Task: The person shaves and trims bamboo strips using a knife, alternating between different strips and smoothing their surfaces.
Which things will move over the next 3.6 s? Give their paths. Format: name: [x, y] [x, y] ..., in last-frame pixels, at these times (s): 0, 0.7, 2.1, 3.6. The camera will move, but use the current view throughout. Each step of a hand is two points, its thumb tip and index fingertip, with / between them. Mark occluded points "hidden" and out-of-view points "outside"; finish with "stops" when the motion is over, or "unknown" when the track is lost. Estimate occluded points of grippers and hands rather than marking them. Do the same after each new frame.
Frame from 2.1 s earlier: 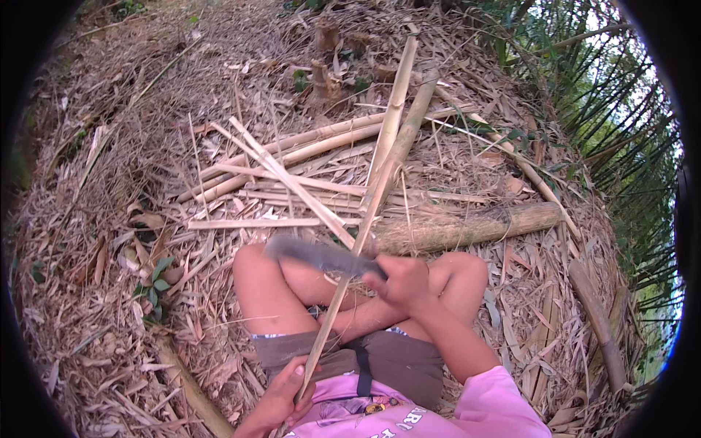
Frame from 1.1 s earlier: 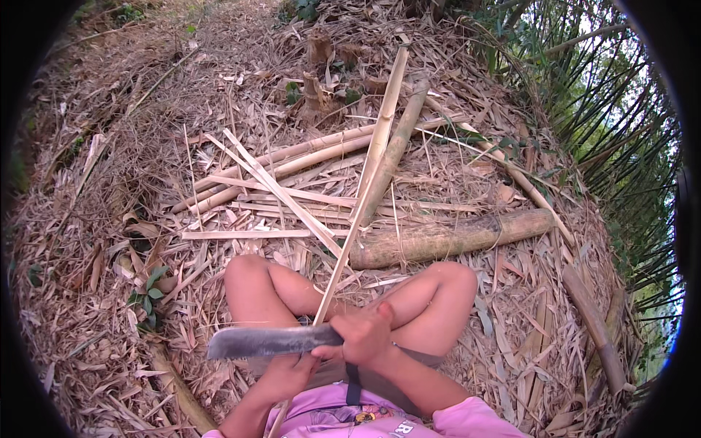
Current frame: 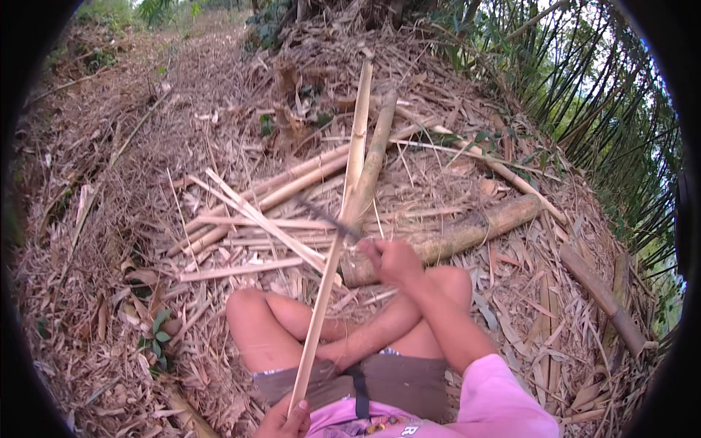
machete with orange handle: [342, 228] [364, 193] [296, 346] [305, 352]
long pale bamboo strip: [323, 298] [337, 307] [319, 294] [330, 300]
left hand: [302, 397]/[309, 406] [313, 408]/[315, 421] [309, 353]/[319, 373] [302, 385]/[311, 411]
right hand: [355, 257]/[375, 263] [382, 219]/[390, 235] [321, 357]/[346, 336] [334, 333]/[360, 320]

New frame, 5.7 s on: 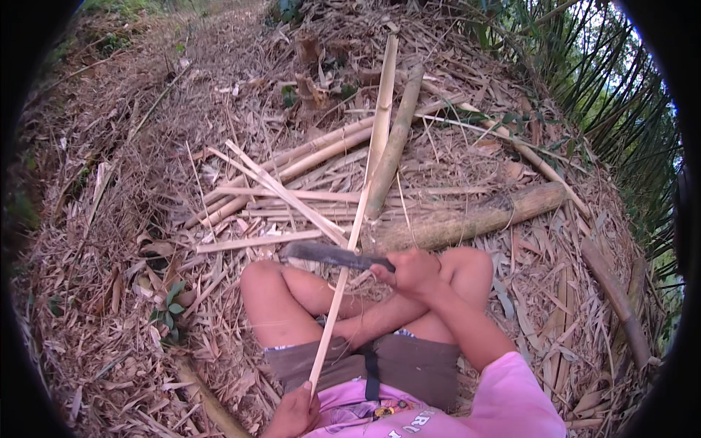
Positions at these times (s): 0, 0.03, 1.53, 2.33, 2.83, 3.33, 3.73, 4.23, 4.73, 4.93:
machete with orange handle: [348, 258] [345, 262] [414, 225] [339, 269] [371, 228] [320, 324] [312, 321] [318, 278] [345, 285] [367, 280]
long pale bamboo strip: [338, 293] [337, 297] [367, 272] [351, 260] [342, 267] [345, 267] [341, 256] [315, 253] [210, 223] [212, 231]
left hand: [310, 387]/[312, 408] [309, 384]/[311, 406] [316, 362]/[326, 374] [321, 338]/[338, 351] [313, 347]/[328, 361] [314, 350]/[328, 362] [314, 360]/[322, 372] [310, 347]/[318, 358] [240, 260]/[262, 256] [245, 266]/[265, 257]
right hand: [374, 272]/[398, 269] [373, 274]/[398, 271] [382, 248]/[383, 266] [351, 310]/[381, 303] [371, 271]/[395, 271] [352, 312]/[379, 296] [338, 319]/[369, 298] [342, 289]/[364, 279] [339, 337]/[343, 332] [345, 327]/[350, 316]

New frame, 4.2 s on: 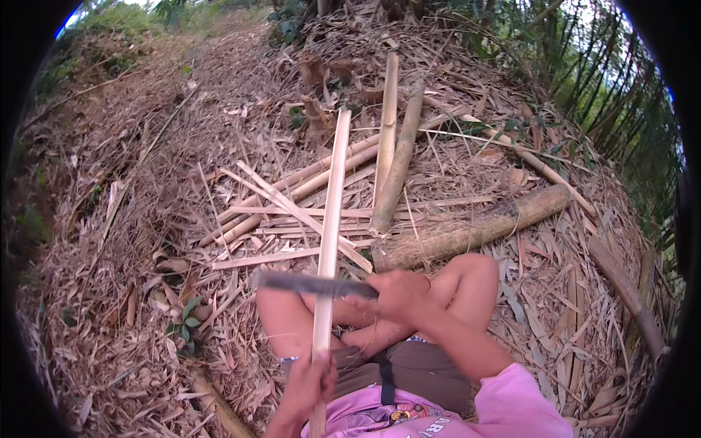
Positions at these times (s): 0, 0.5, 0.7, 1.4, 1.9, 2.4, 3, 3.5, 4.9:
machete with orange handle: [331, 287] [357, 293] [377, 288] [409, 274] [419, 276] [336, 337] [328, 334] [341, 288] [338, 311]
long pale bamboo strip: [328, 263] [227, 234] [229, 242] [267, 313] [315, 353] [352, 331] [346, 315] [337, 310] [340, 297]
left hand: [323, 352]/[331, 363] [256, 268]/[278, 265] [261, 274]/[281, 266] [322, 345]/[314, 332] [296, 370]/[282, 357] [345, 357]/[354, 370] [340, 349]/[345, 363] [339, 337]/[344, 350] [328, 331]/[346, 341]
right hand: [353, 297]/[375, 287] [351, 342]/[355, 338] [357, 333]/[362, 324] [383, 303]/[386, 309] [405, 305]/[414, 295] [355, 355]/[382, 313] [353, 349]/[377, 334] [357, 319]/[384, 305] [373, 328]/[387, 311]

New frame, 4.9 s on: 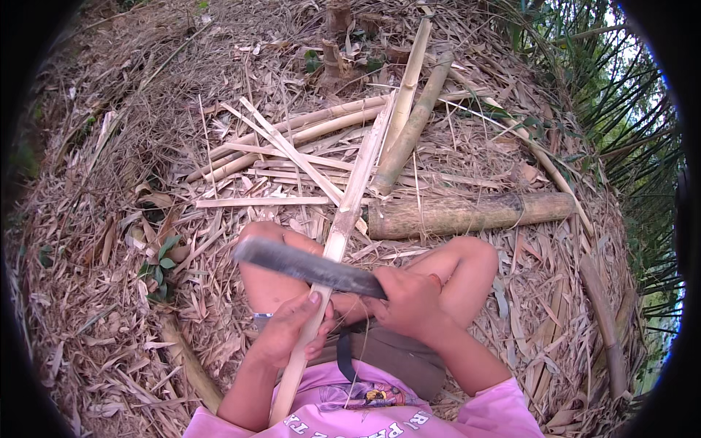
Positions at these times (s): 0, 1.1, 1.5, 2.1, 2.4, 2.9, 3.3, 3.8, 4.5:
machete with orange handle: [326, 273] [334, 279] [345, 250] [344, 255] [337, 262] [348, 232] [337, 290] [385, 207] [451, 146]
long pale bamboo strip: [332, 257] [347, 265] [342, 269] [342, 277] [343, 277] [347, 266] [361, 263] [353, 260] [336, 277]
left hand: [313, 294]/[332, 308] [334, 300]/[341, 319] [334, 298]/[340, 315] [338, 297]/[343, 313] [335, 299]/[341, 315] [340, 298]/[345, 313] [345, 303]/[348, 320] [340, 301]/[346, 316] [316, 323]/[322, 336]
right hand: [362, 297]/[381, 281] [358, 286]/[396, 274] [360, 277]/[399, 266] [361, 283]/[398, 274] [356, 285]/[392, 275] [368, 266]/[400, 260] [374, 260]/[399, 263] [401, 240]/[418, 248] [454, 172]/[458, 189]

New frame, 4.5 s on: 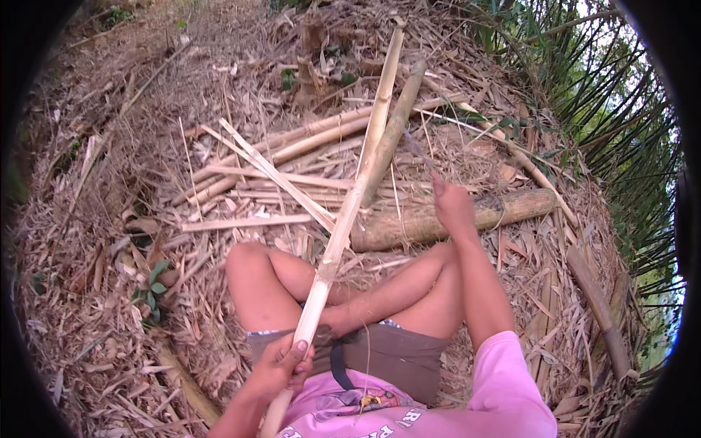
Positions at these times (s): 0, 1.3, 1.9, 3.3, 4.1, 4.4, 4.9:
machete with orange handle: [422, 155] [312, 302] [317, 290] [332, 269] [371, 259] [478, 180] [346, 252]
long pale bamboo strip: [319, 293] [319, 295] [319, 275] [330, 293] [331, 311] [303, 318] [322, 293]
left hand: [305, 339]/[311, 351] [302, 306]/[314, 331] [311, 305]/[317, 323] [303, 321]/[313, 352] [301, 346]/[306, 376] [285, 353]/[302, 376] [301, 318]/[318, 341]
right hand: [426, 181]/[433, 197] [337, 293]/[371, 275] [342, 301]/[378, 285] [359, 282]/[396, 253] [400, 239]/[427, 229] [475, 188]/[479, 207] [377, 274]/[402, 271]

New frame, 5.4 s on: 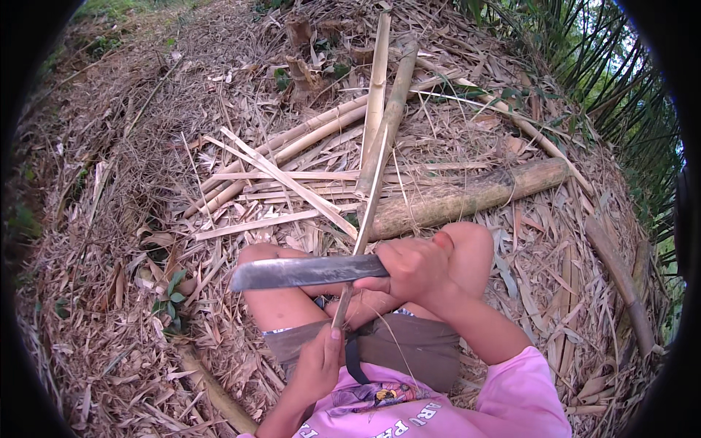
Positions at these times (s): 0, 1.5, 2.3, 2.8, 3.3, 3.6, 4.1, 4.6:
machete with orange handle: [329, 269] [387, 218] [348, 268] [334, 263] [347, 247] [339, 271] [363, 243] [328, 301]
long pale bamboo strip: [345, 298] [335, 304] [317, 305] [314, 308] [312, 308] [315, 307] [316, 307] [323, 283]
left hand: [334, 328]/[342, 349] [323, 326]/[338, 337] [310, 322]/[312, 322] [314, 327]/[315, 320] [313, 324]/[314, 319] [315, 323]/[313, 321] [314, 324]/[311, 321] [311, 319]/[309, 313]
right hand: [355, 282]/[393, 264] [416, 240]/[395, 266] [382, 299]/[382, 317] [375, 294]/[373, 324] [398, 286]/[397, 319] [387, 282]/[391, 317] [408, 258]/[407, 305] [372, 315]/[398, 281]

